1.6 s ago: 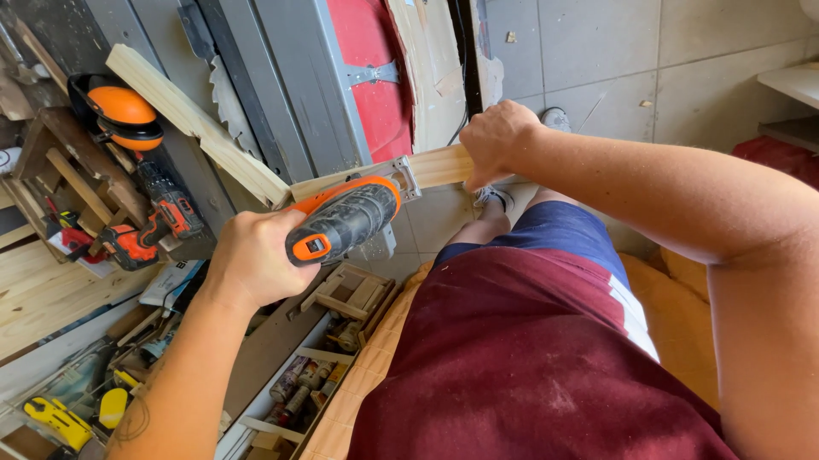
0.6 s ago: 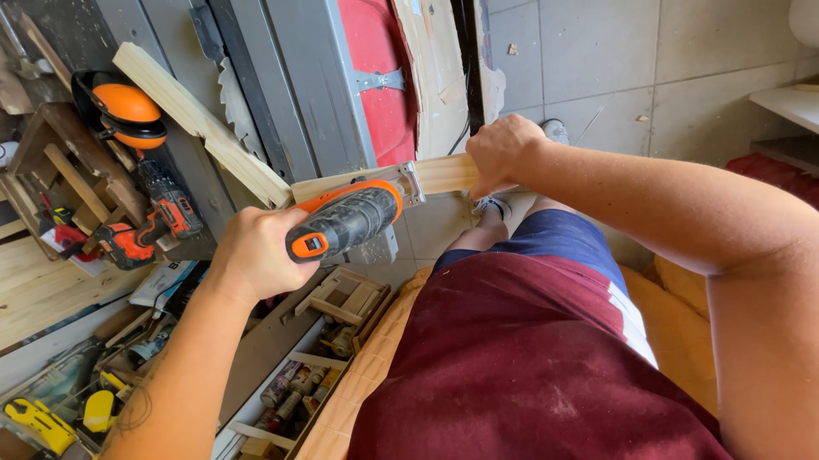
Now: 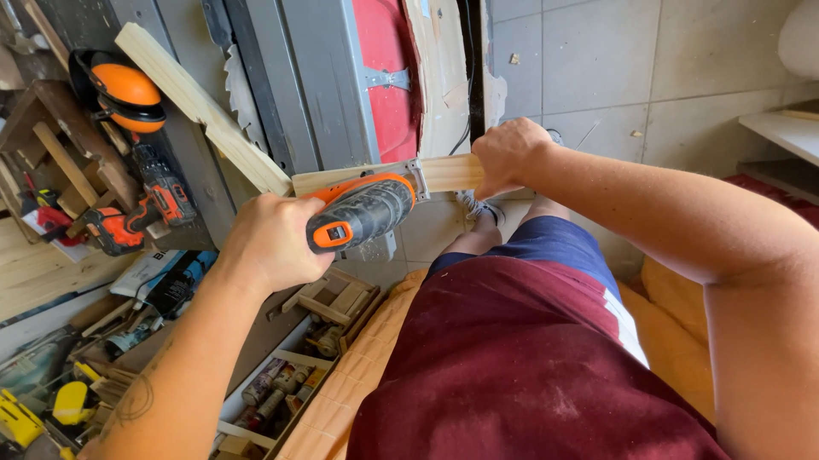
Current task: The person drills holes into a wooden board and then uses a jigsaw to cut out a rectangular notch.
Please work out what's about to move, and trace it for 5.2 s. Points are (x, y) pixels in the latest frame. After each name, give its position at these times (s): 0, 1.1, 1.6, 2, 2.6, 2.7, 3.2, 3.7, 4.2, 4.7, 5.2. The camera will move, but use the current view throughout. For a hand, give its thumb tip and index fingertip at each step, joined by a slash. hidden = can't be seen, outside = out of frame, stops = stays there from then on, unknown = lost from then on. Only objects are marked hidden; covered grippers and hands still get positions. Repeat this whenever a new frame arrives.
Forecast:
orange and black jigsaw: (360, 208) (348, 235) (347, 247) (354, 259) (361, 259) (360, 260) (356, 259) (356, 259) (354, 257) (333, 261) (322, 262)
short notched pine board: (426, 175) (409, 171) (390, 178) (391, 190) (394, 191) (397, 193) (399, 194) (398, 195) (399, 190) (405, 169) (403, 151)
left hand: (318, 245)/(310, 239) (326, 278)/(307, 277) (336, 294)/(327, 298) (341, 312)/(332, 316) (344, 310)/(332, 315) (340, 311)/(332, 316) (336, 308)/(331, 312) (336, 304)/(328, 309) (336, 304)/(328, 308) (316, 320)/(298, 331) (304, 316)/(301, 314)
right hand: (483, 198)/(497, 169) (480, 198)/(494, 160) (455, 215)/(485, 195) (450, 218)/(469, 218) (438, 220)/(467, 215) (437, 220)/(467, 215) (436, 222)/(466, 218) (436, 224)/(466, 219) (442, 210)/(466, 207) (478, 204)/(489, 162) (479, 174)/(491, 153)

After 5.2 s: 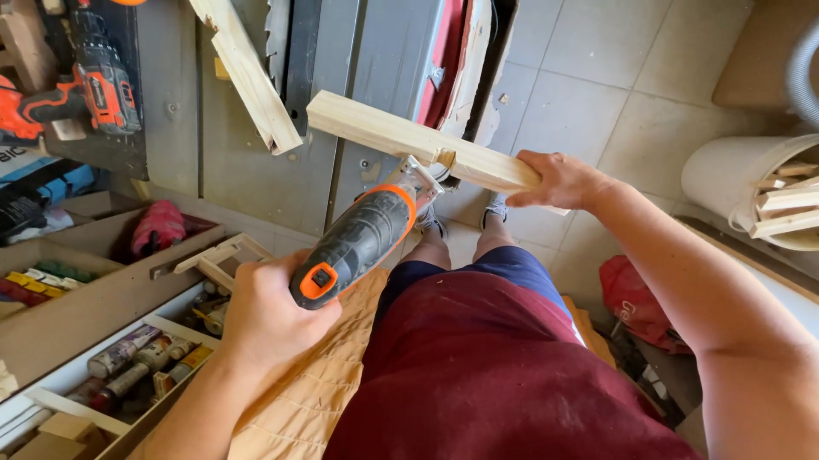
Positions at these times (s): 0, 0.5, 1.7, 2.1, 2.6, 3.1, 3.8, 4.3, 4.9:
orange and black jigsaw: (360, 239) (348, 256) (358, 240) (376, 205) (378, 195) stops
short notched pine board: (438, 148) (437, 159) (437, 176) (443, 176) (441, 179) (444, 181) stops
left hand: (323, 294)/(320, 291) (312, 318)/(294, 321) (321, 276)/(295, 276) (329, 240)/(319, 230) (320, 228)/(319, 216) stops
right hand: (510, 197)/(518, 180) (503, 209)/(490, 207) (489, 202)/(484, 163) (491, 199)/(486, 168) (489, 201)/(481, 171) (487, 201)/(481, 177) (486, 198)/(482, 177) stops

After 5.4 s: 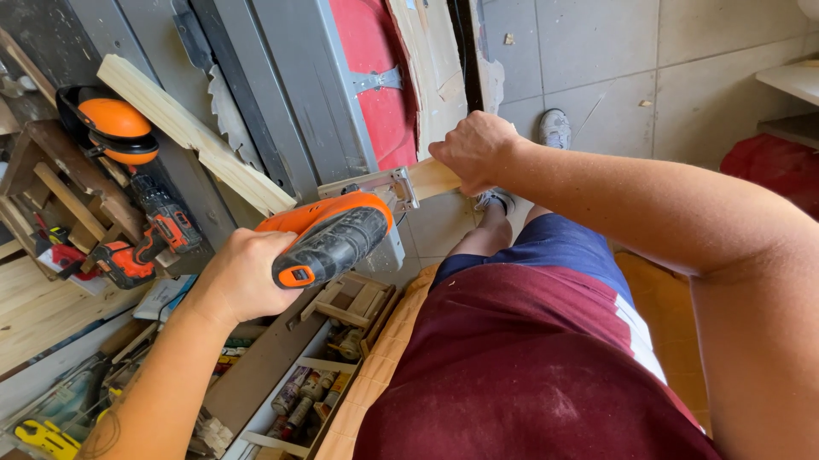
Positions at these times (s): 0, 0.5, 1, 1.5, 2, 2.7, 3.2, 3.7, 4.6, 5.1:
orange and black jigsaw: (333, 234) (333, 233) (333, 233) (332, 232) (332, 234) (290, 300) (293, 341) (303, 350) (296, 370) (294, 365)
short notched pine board: (418, 180) (419, 179) (419, 180) (419, 179) (419, 178) (416, 192) (430, 202) (427, 204) (337, 203) (347, 193)
left hand: (296, 277)/(289, 271) (296, 276)/(288, 270) (298, 275)/(290, 269) (299, 277)/(291, 272) (299, 278)/(288, 274) (263, 360)/(251, 360) (284, 393)/(268, 408) (302, 400)/(288, 412) (301, 413)/(292, 427) (299, 406)/(292, 413)
right hand: (462, 175)/(447, 157) (463, 175)/(449, 157) (463, 175)/(448, 157) (463, 178)/(450, 158) (463, 176)/(450, 157) (471, 189)/(467, 151) (503, 199)/(493, 177) (481, 214)/(484, 177) (370, 273)/(389, 245) (379, 272)/(400, 227)

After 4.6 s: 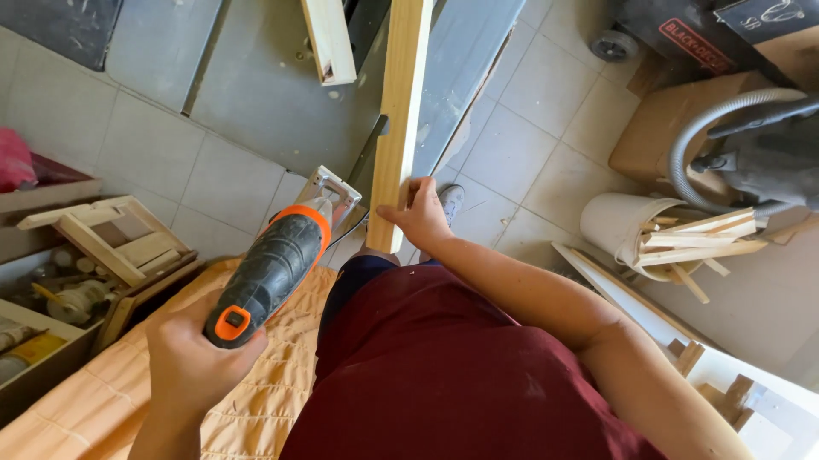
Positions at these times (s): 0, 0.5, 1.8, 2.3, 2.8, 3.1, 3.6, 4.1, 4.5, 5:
orange and black jigsaw: (278, 264) (258, 258) (524, 174) (503, 161) (507, 165) (510, 163) (506, 163) (507, 161) stops
short notched pine board: (401, 121) (414, 121) (490, 165) (510, 161) stops
left hand: (249, 326)/(230, 341) (231, 318)/(215, 325) (492, 200)/(485, 188) (476, 181)/(472, 171) (477, 186)/(481, 175) (480, 183)/(485, 171) (476, 179)/(479, 168) (477, 177)/(480, 164) (482, 174)/(486, 161) (482, 171)/(487, 158)
right hand: (379, 208)/(411, 195) (385, 213)/(428, 186) (527, 205)/(541, 183) (536, 194)/(545, 170) (536, 194)/(547, 175) stops

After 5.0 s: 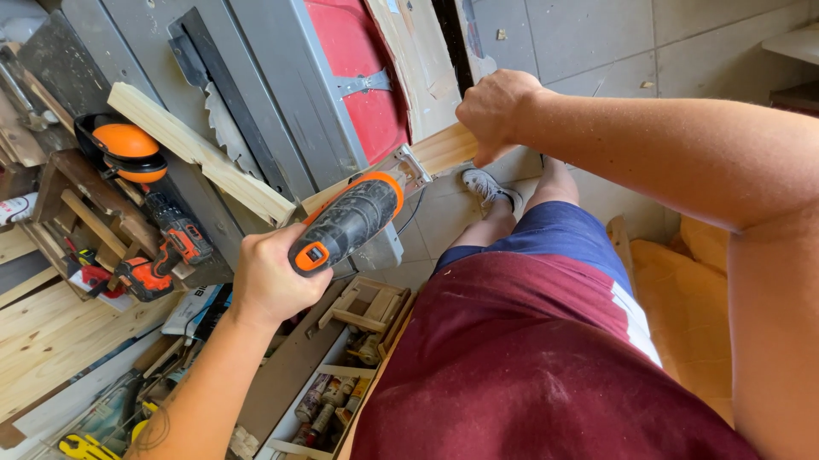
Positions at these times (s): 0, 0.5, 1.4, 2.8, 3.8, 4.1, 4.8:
orange and black jigsaw: (349, 218) (349, 219) (355, 214) (345, 205) (349, 212) (344, 219) (298, 283)
short notched pine board: (426, 156) (425, 156) (426, 157) (425, 151) (425, 152) (421, 149) (408, 161)
left hand: (321, 262)/(303, 262) (322, 260)/(314, 249) (321, 256)/(322, 232) (311, 247)/(301, 242) (318, 255)/(318, 232) (313, 265)/(308, 253) (282, 340)/(272, 339)

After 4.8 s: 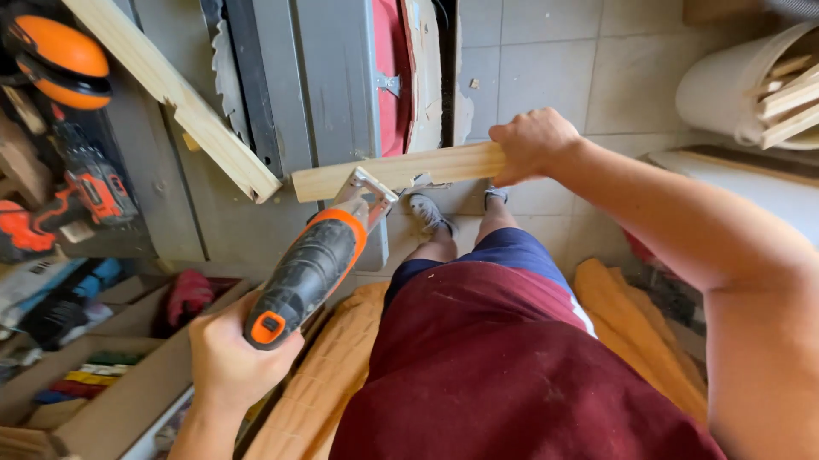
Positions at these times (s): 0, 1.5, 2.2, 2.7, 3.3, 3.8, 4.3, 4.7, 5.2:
orange and black jigsaw: (314, 264) (262, 371) (313, 302) (357, 261) (366, 251) (367, 253) (355, 260) stops
short notched pine board: (421, 167) (381, 170) (408, 203) (421, 211) (424, 218) (425, 220) (423, 234) stops
left hand: (282, 326)/(273, 324) (271, 421)/(256, 413) (293, 344)/(273, 357) (328, 304)/(320, 297) (320, 304)/(316, 294) (326, 300)/(321, 294) (309, 303)/(318, 299) (307, 306)/(323, 302) (308, 319)/(327, 304)
right hand: (496, 181)/(508, 152) (400, 151)/(370, 133) (461, 224)/(454, 187) (476, 237)/(473, 197) (463, 246)/(470, 209) (465, 247)/(468, 210) (480, 253)/(477, 249) (470, 252)/(480, 257) (469, 252)/(483, 259)

